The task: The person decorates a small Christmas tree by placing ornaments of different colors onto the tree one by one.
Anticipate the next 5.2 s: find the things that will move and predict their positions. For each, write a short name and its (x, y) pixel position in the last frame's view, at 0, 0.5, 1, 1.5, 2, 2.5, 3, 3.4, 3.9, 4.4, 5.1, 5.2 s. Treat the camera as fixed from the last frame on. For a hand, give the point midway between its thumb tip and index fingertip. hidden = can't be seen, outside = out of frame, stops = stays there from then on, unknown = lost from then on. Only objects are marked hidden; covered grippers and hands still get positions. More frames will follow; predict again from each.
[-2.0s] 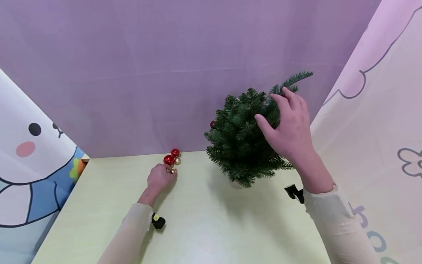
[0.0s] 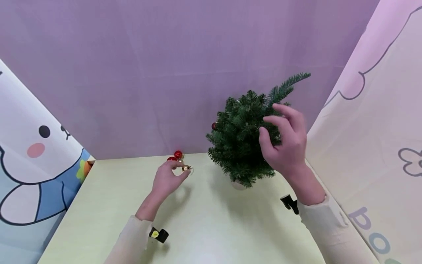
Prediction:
shiny gold ball ornament: (185, 168) (190, 162) (195, 154) (199, 149) (200, 146) (201, 146) (198, 149) (210, 166) (210, 160) (211, 148) (212, 143) (212, 143)
left hand: (186, 169) (191, 164) (196, 156) (201, 152) (201, 147) (202, 147) (199, 151) (204, 150) (210, 151) (208, 138) (212, 129) (212, 129)
right hand: (264, 122) (243, 148) (234, 154) (221, 158) (211, 156) (212, 149) (217, 149) (211, 149) (211, 144) (215, 137) (217, 134) (217, 134)

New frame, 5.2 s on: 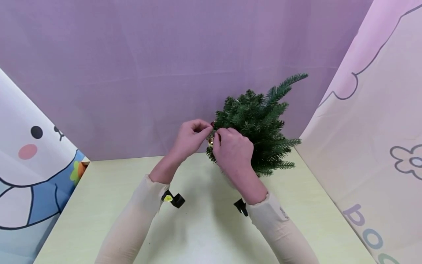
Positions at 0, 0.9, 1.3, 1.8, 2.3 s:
left hand: (211, 129) (208, 138) (201, 149) (187, 166) (169, 174)
right hand: (217, 133) (214, 140) (228, 131) (260, 106) (269, 103)

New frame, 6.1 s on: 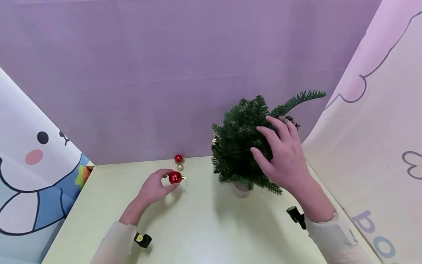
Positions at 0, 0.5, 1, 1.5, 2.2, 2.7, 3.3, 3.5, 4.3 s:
large red ball ornament: (175, 177) (175, 182) (176, 181) (187, 165) (198, 154) (204, 149) (212, 145) (212, 145) (236, 164)
left hand: (176, 179) (176, 182) (177, 181) (188, 167) (199, 156) (206, 152) (213, 147) (214, 147) (218, 149)
right hand: (256, 138) (256, 137) (255, 136) (255, 137) (256, 137) (241, 149) (227, 150) (230, 147) (238, 144)

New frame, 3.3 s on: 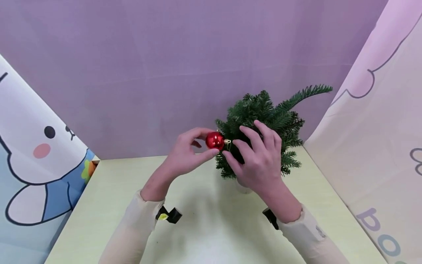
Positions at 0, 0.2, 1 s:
large red ball ornament: (215, 141) (216, 141) (239, 160)
right hand: (230, 146) (233, 143) (242, 140)

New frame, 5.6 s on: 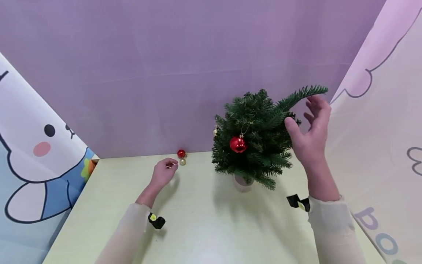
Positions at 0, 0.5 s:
right hand: (298, 105) (285, 107)

